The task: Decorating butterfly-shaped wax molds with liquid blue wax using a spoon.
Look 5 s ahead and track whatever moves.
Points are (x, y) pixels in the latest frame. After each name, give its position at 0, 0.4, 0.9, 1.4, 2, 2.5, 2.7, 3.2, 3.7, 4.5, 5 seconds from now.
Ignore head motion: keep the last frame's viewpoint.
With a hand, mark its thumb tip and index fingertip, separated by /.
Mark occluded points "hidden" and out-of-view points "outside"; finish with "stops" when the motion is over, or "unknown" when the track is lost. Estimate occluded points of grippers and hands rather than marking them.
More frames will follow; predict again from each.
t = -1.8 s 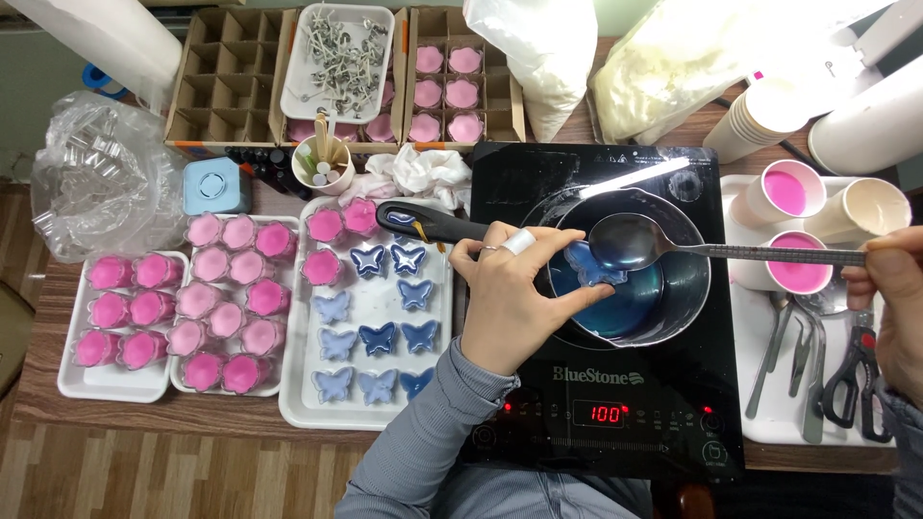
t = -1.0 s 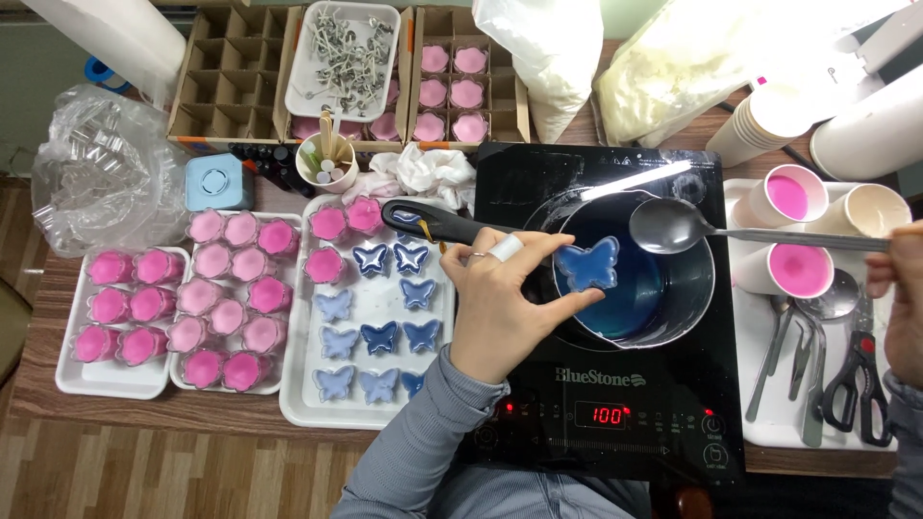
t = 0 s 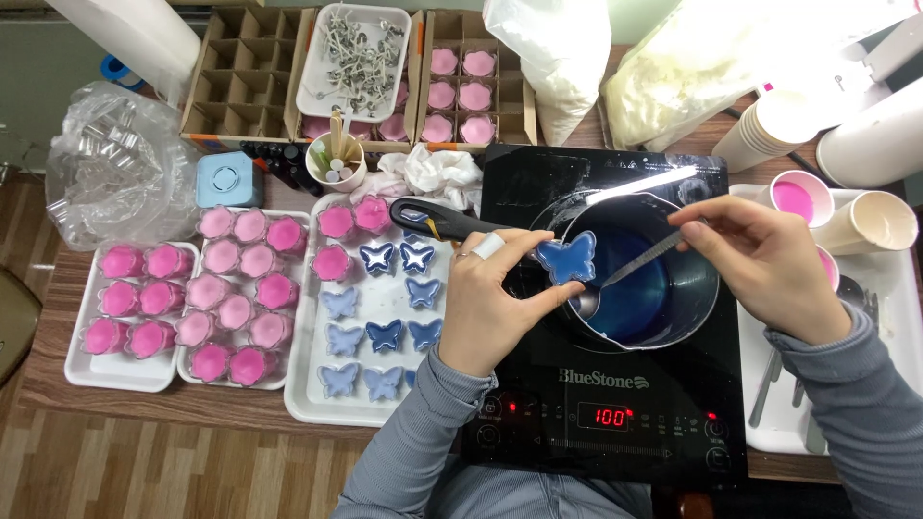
long metal spoon: (639, 262) (677, 272) (665, 296) (657, 299) (706, 268) (752, 239) (749, 239) (743, 244) (730, 245) (707, 246) (657, 246)
blue butterfly mold: (567, 258) (567, 253) (565, 255) (567, 255) (564, 258) (581, 274) (594, 273) (605, 271) (603, 272) (595, 267) (590, 266)
left hand: (576, 289)/(548, 240) (576, 285)/(548, 234) (576, 286)/(546, 236) (576, 287)/(546, 235) (577, 290)/(546, 239) (591, 309)/(563, 254) (606, 307)/(578, 251) (617, 304)/(591, 244) (615, 306)/(589, 246) (605, 305)/(577, 248) (600, 302)/(569, 246)
right hand: (689, 233)/(677, 220) (753, 251)/(740, 242) (743, 275)/(731, 267) (743, 290)/(733, 280) (811, 269)/(804, 271) (895, 233)/(876, 249) (895, 228)/(874, 243) (904, 251)/(876, 252) unknown

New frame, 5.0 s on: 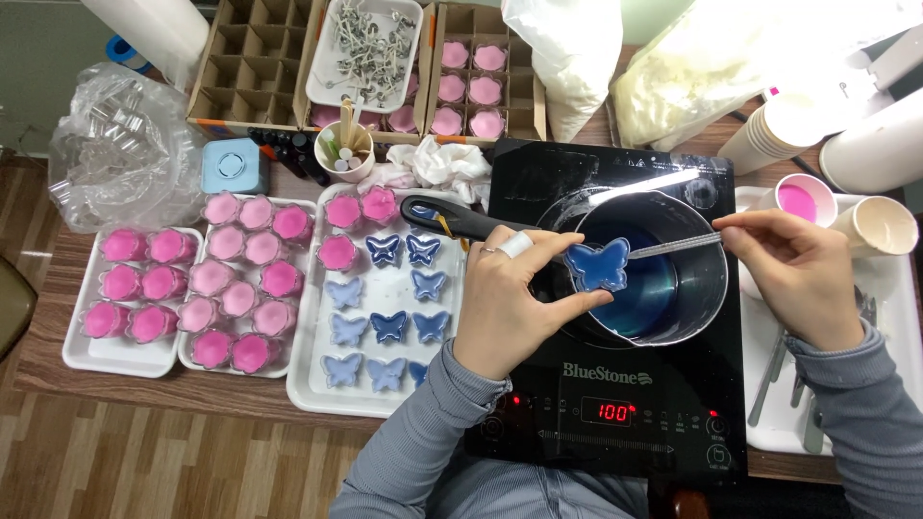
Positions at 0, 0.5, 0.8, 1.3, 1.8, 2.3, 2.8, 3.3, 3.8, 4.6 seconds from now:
blue butterfly mold: (597, 265) (590, 270) (563, 283) (490, 304) (413, 318) (363, 299) (359, 287) (368, 280) stops
left hand: (606, 301)/(577, 244) (596, 307)/(572, 244) (572, 317)/(546, 257) (502, 336)/(475, 275) (421, 349)/(395, 291) (368, 326)/(347, 277) (356, 309)/(343, 268) (361, 301)/(350, 263) (363, 296)/(349, 261) (366, 295)/(354, 265)
right hand: (730, 235)/(722, 224) (676, 295)/(691, 232) (589, 321)/(591, 250) (516, 336)/(508, 274) (436, 348)/(430, 298) (381, 329)/(379, 283) (375, 310)/(378, 272) (382, 302)/(384, 266) (387, 298)/(386, 262) (388, 296)/(390, 260)

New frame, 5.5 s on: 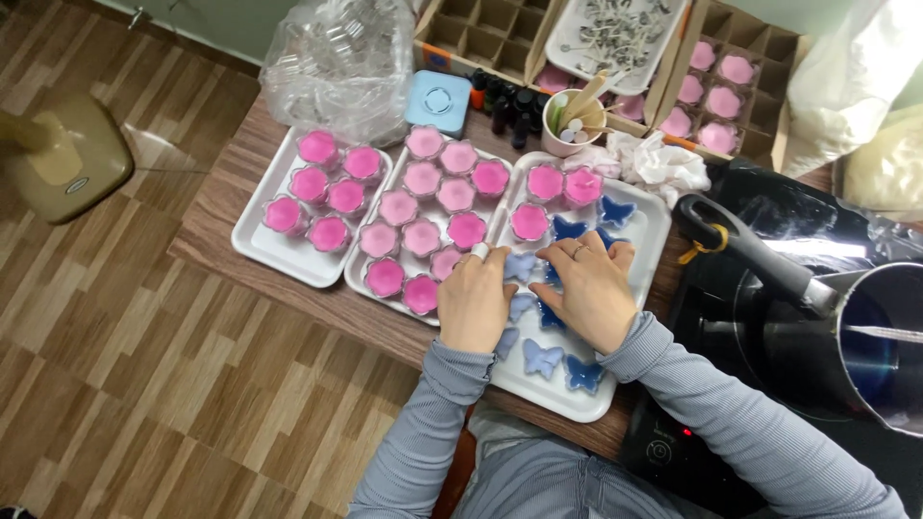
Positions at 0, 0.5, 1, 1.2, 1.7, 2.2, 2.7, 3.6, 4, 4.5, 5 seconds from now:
long metal spoon: (887, 333) (887, 333) (887, 333) (887, 333) (887, 333) (887, 333) (855, 328) (896, 357) (885, 385) (850, 362) (899, 355)
blue butterfly mold: (519, 267) (517, 267) (528, 272) (557, 284) (717, 341) (791, 354) (783, 343) (815, 325) (831, 322) (821, 308) (802, 303)
left hand: (514, 288)/(504, 247) (506, 283)/(503, 243) (520, 296)/(508, 248) (552, 310)/(539, 259) (710, 370)/(716, 306) (797, 381)/(797, 322) (790, 374)/(791, 313) (826, 357)/(826, 296) (842, 354)/(847, 291) (835, 340)/(836, 278) (816, 336)/(817, 276)
right hand: (534, 289)/(541, 256) (523, 285)/(529, 253) (533, 294)/(541, 260) (565, 316)/(576, 277) (734, 380)/(772, 359) (888, 394)/outside outside outside outside outside outside

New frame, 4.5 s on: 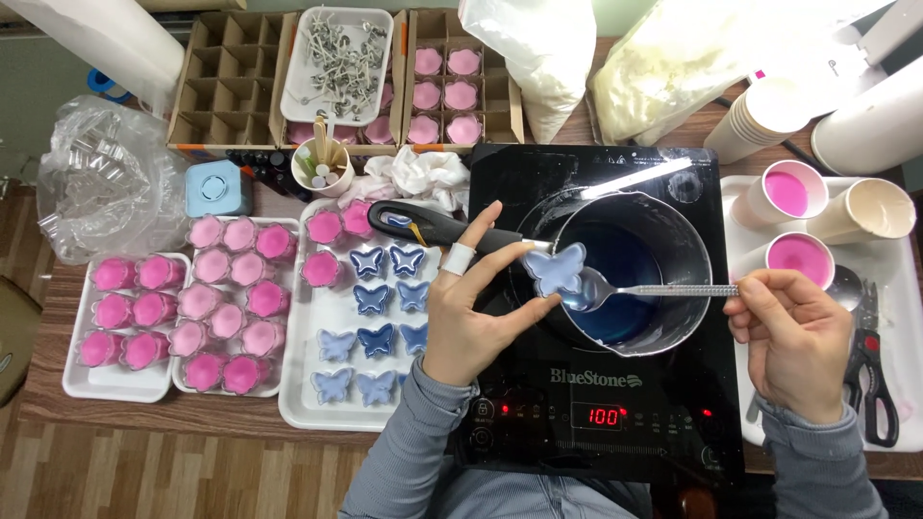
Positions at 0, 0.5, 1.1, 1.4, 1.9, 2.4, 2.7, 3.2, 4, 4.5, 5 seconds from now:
long metal spoon: (658, 290) (691, 270) (735, 249) (737, 244) (730, 246) (737, 261) (741, 256) (739, 245) (679, 282) (654, 294) (652, 282)
blue butterfly mold: (555, 270) (547, 268) (544, 279) (575, 272) (596, 271) (596, 272) (593, 271) (570, 263) (569, 253) stops
left hand: (553, 302)/(528, 248) (546, 300)/(522, 248) (546, 312)/(517, 259) (576, 303)/(552, 251) (603, 298)/(574, 250) (602, 302)/(575, 251) (598, 301)/(572, 252) (571, 298)/(546, 247) (572, 288)/(542, 239) (574, 288)/(543, 237) (567, 283)/(537, 233)
right hand: (754, 285)/(746, 282) (799, 270)/(794, 275) (873, 247)/(863, 260) (880, 236)/(868, 252) (884, 250)/(865, 260) (909, 291)/(874, 296) (907, 284)/(873, 293) (861, 219)/(859, 226) (750, 240)/(744, 231) (727, 256)/(721, 248) (745, 252)/(736, 250)

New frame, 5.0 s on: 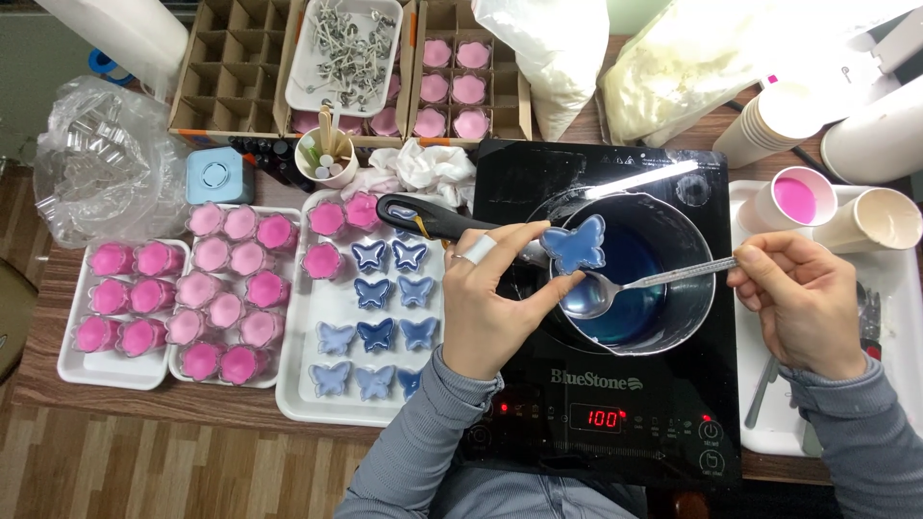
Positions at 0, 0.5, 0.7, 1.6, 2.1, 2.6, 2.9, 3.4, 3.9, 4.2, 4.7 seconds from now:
long metal spoon: (656, 280) (716, 244) (739, 234) (741, 233) (749, 235) (758, 264) (778, 209) (687, 244) (654, 291) (661, 280) (726, 242)
blue butterfly mold: (573, 245) (569, 251) (570, 259) (607, 270) (608, 272) (612, 275) (600, 269) (586, 262) stops
left hand: (573, 279)/(544, 228) (570, 283)/(541, 232) (570, 292)/(542, 240) (610, 305)/(587, 250) (613, 304)/(587, 250) (614, 307)/(588, 253) (601, 306)/(577, 251) (589, 299)/(562, 247) stops
right hand: (750, 252)/(741, 250) (834, 225)/(832, 234) (861, 207)/(854, 236) (887, 197)/(869, 226) (907, 228)/(877, 256) (888, 321)/(879, 360) outside/(904, 250) (773, 234)/(773, 240) (731, 267)/(728, 262) (752, 261)/(747, 261) (840, 233)/(835, 242)

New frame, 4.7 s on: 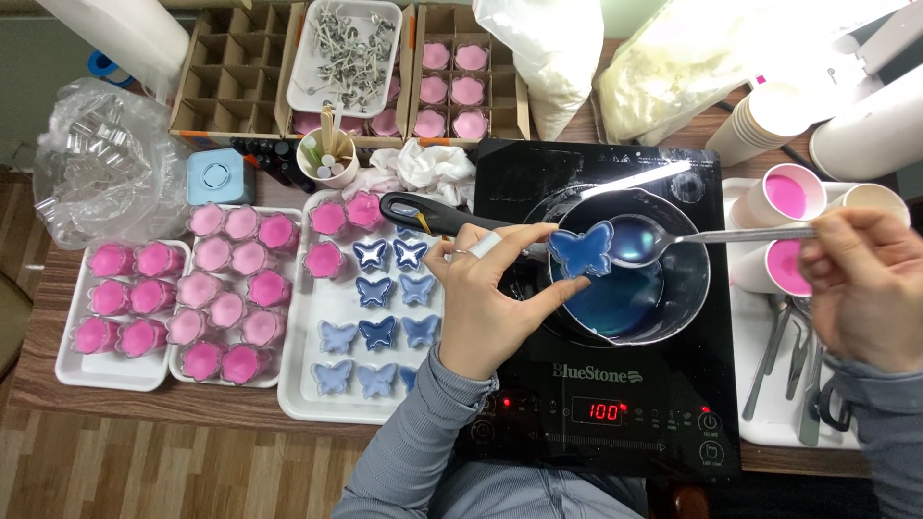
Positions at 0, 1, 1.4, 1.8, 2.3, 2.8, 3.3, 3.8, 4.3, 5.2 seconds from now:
long metal spoon: (717, 236) (730, 226) (732, 229) (738, 228) (762, 211) (682, 246) (645, 258) (635, 266) stops
blue butterfly mold: (581, 251) (602, 263) (601, 262) (601, 262) (598, 260) (592, 261) (586, 267) (578, 276) (537, 305) (409, 332)
left hand: (584, 290)/(554, 234) (608, 295)/(581, 243) (607, 295)/(579, 243) (605, 295)/(580, 242) (599, 295)/(574, 242) (592, 298)/(565, 241) (586, 303)/(559, 249) (580, 315)/(552, 260) (539, 344)/(511, 286) (420, 361)/(388, 313)
right hand: (828, 228)/(823, 237) (868, 197)/(857, 201) (877, 202)/(862, 221) (890, 201)/(868, 225) (900, 202)/(885, 232) (768, 225)/(767, 231) (719, 240)/(720, 230) (708, 253)/(741, 219) (566, 341)/(583, 253) (438, 357)/(422, 279)

